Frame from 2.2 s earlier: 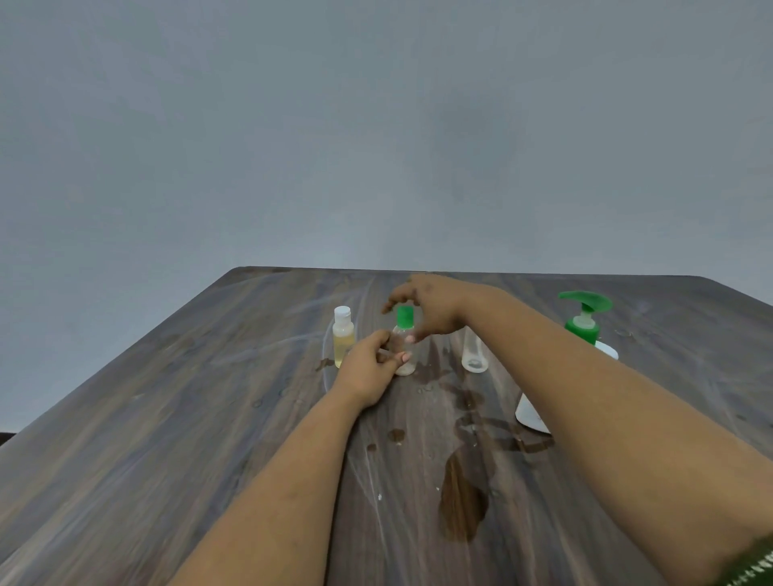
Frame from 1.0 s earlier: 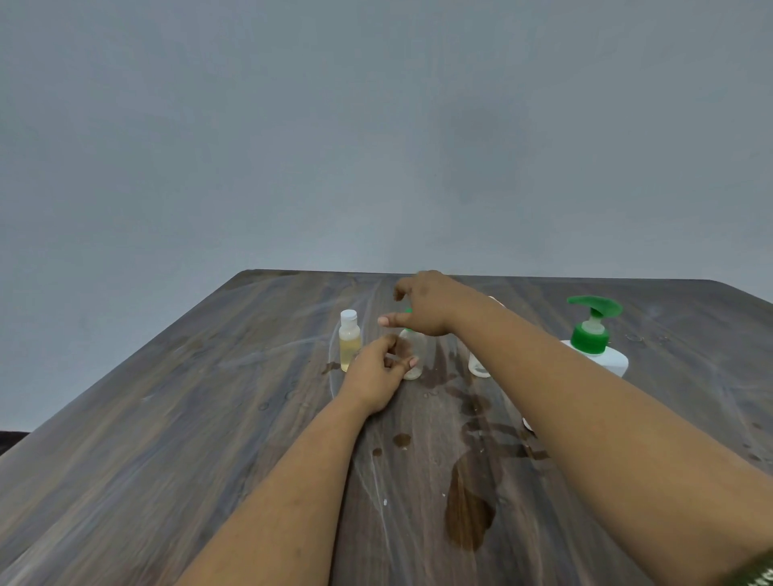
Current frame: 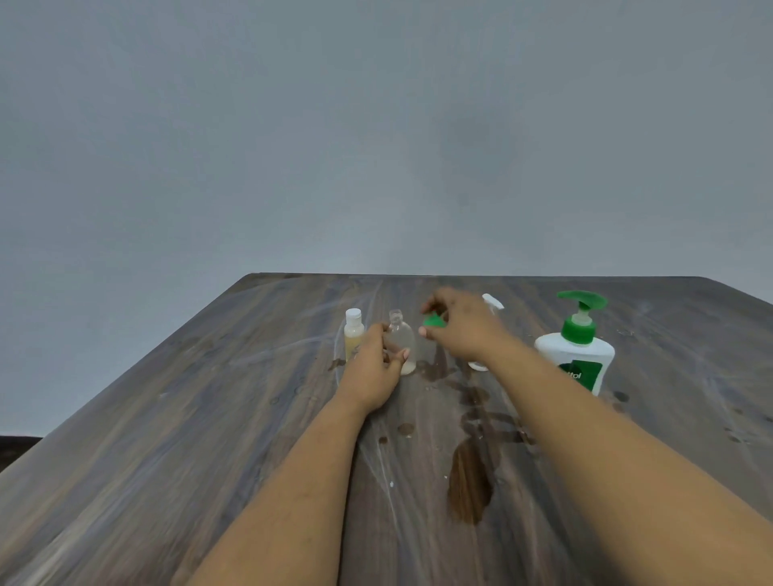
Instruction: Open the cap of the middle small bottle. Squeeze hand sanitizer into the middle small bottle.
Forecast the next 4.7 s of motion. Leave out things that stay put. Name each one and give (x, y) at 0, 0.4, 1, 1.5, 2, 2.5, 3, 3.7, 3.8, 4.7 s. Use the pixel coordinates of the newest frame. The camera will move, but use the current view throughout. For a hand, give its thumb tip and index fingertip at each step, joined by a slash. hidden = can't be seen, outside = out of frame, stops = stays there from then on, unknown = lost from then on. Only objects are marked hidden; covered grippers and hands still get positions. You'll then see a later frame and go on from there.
small clear plastic bottle: (401, 344) (399, 348) (441, 353) (532, 334) (531, 334) (536, 341) (529, 348) stops
small green bottle cap: (434, 323) (431, 357) (440, 356) (450, 355) stops
left hand: (406, 348)/(395, 332) (398, 358)/(393, 335) (444, 346)/(447, 346) (583, 358)/(538, 327) (573, 345)/(559, 336) (547, 296)/(576, 334) (544, 308)/(570, 339) (535, 309)/(567, 339) stops
right hand: (422, 329)/(425, 312) (430, 367)/(427, 344) (577, 299)/(575, 282) (588, 305)/(572, 286) (602, 324)/(579, 285) (595, 316)/(575, 290) (593, 330)/(571, 296) (590, 329)/(571, 294) (587, 327)/(569, 297) (584, 326)/(569, 296)

